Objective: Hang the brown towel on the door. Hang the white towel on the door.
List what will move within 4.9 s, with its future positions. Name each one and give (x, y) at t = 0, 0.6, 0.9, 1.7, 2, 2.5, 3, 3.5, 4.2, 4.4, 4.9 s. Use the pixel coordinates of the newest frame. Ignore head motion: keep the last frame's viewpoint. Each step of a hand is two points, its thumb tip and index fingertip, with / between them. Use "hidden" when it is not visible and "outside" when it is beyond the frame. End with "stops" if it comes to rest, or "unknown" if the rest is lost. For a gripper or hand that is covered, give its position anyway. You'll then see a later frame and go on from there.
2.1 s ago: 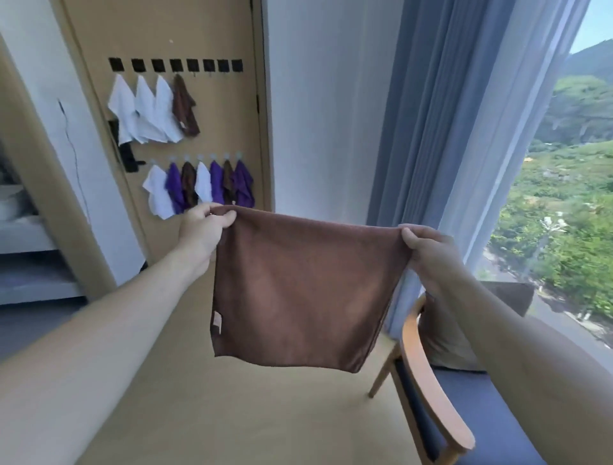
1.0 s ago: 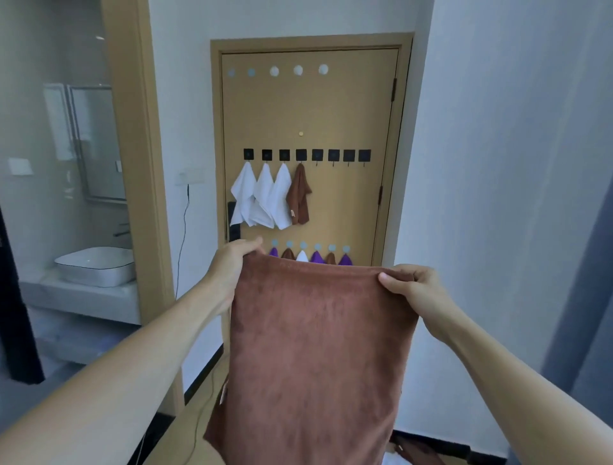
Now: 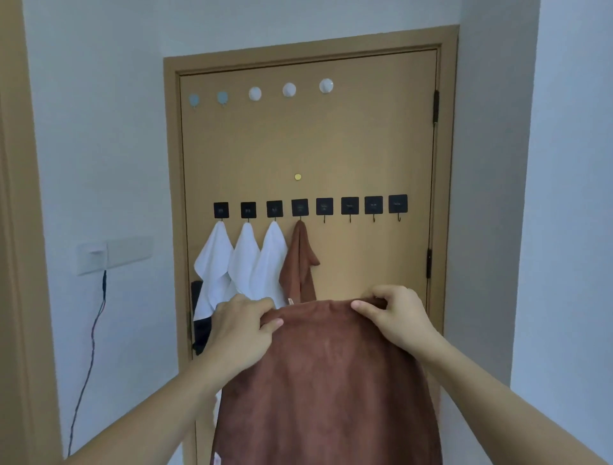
brown towel: (328, 388) (330, 295) (331, 269) (327, 281) (321, 270) (328, 274) (328, 274) hidden hidden hidden hidden
left hand: (279, 314)/(269, 322) (292, 245)/(300, 237) (300, 220)/(311, 214) (315, 243)/(315, 248) (322, 286)/(319, 280) (333, 337)/(334, 329) outside outside outside outside outside
right hand: (353, 302)/(357, 309) (346, 242)/(336, 244) (340, 214)/(329, 214) (334, 240)/(329, 242) (330, 273)/(330, 266) (349, 341)/(356, 329) outside outside outside outside outside

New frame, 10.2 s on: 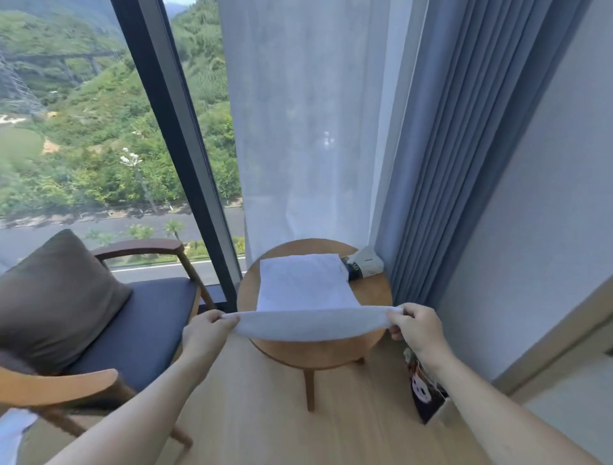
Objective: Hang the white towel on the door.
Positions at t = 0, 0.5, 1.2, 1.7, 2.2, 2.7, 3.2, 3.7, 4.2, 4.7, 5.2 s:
white towel: (306, 302) (303, 321) (298, 313) (292, 308) (294, 295) (297, 311) (303, 315) (265, 391) outside hidden hidden
left hand: (233, 314)/(236, 320) (245, 299)/(246, 308) (257, 296)/(250, 300) (262, 273)/(259, 273) (275, 283)/(269, 273) (284, 375)/(292, 354) (279, 369)/(288, 362) outside outside unknown
right hand: (391, 314)/(392, 327) (367, 294)/(365, 302) (337, 286)/(338, 290) (316, 286)/(323, 288) (315, 274)/(324, 267) (315, 378)/(310, 346) (333, 357)/(323, 354) (313, 459)/(295, 443) outside unknown

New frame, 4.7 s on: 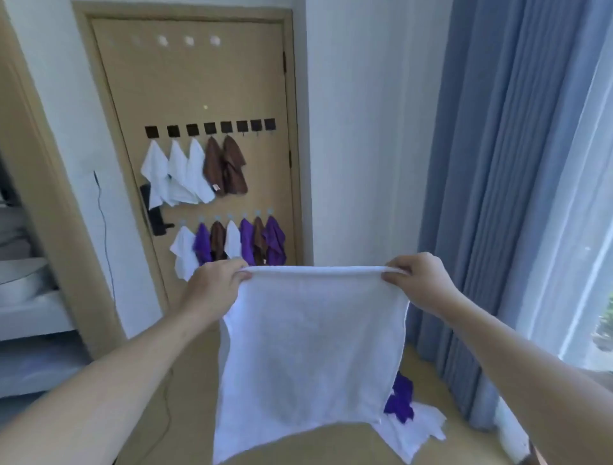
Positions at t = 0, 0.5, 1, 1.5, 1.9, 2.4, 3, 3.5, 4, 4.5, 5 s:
white towel: (308, 350) (252, 246) (236, 211) (234, 192) (245, 170) (247, 164) (249, 166) (249, 165) (249, 162) hidden hidden
left hand: (244, 271)/(238, 282) (205, 189)/(207, 190) (195, 170)/(194, 176) (202, 166)/(206, 165) (226, 144)/(223, 142) (224, 140)/(232, 138) (242, 147)/(244, 144) (248, 174)/(245, 170) (259, 214)/(260, 211) (288, 265)/(292, 265) (314, 299)/(318, 299)
right hand: (386, 274)/(383, 276) (308, 194)/(304, 195) (266, 160)/(258, 162) (247, 158)/(252, 163) (258, 141)/(255, 141) (257, 132)/(253, 133) (248, 144)/(248, 147) (249, 165)/(249, 168) (262, 215)/(266, 215) (296, 271)/(301, 272) (330, 321)/(339, 327)

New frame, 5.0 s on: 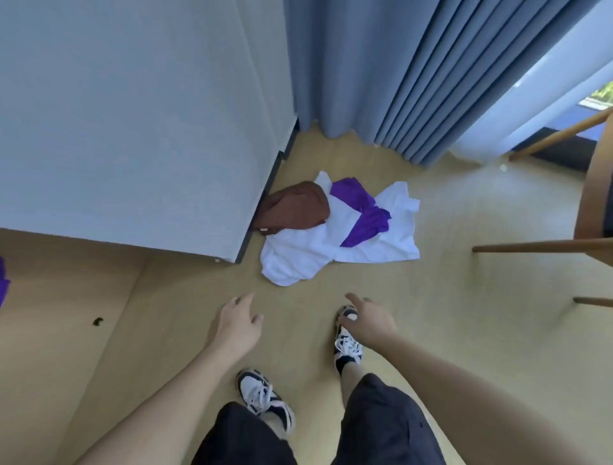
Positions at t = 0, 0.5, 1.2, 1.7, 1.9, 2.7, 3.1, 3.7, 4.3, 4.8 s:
white towel: (302, 246) (302, 246) (306, 247) (320, 254) (344, 246) hidden hidden hidden hidden hidden
left hand: (258, 311)/(250, 290) (280, 288)/(278, 278) (271, 292)/(271, 284) (352, 224)/(363, 201) (489, 224)/(526, 180) unknown
right hand: (341, 316)/(345, 293) (322, 285)/(328, 283) (318, 272)/(318, 274) (372, 229)/(374, 229) (524, 190)/(522, 190) unknown

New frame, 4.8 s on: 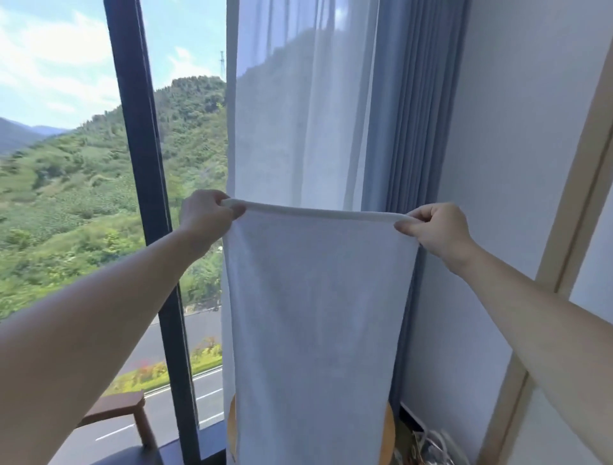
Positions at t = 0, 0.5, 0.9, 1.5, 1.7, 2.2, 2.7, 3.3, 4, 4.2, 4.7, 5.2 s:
white towel: (314, 336) (283, 274) (291, 252) (371, 377) (379, 407) (336, 399) (320, 429) (340, 435) outside outside hidden hidden
left hand: (242, 204)/(237, 210) (228, 190)/(228, 195) (235, 182)/(229, 181) (320, 395)/(316, 394) (327, 422)/(328, 423) (272, 383)/(274, 386) outside outside outside outside unknown
right hand: (395, 224)/(402, 226) (336, 199)/(338, 201) (346, 194)/(345, 196) (415, 344)/(416, 348) (413, 360)/(414, 363) (347, 343)/(347, 341) (370, 414)/(373, 415) (404, 435)/(406, 436) (326, 425)/(320, 418) outside unknown

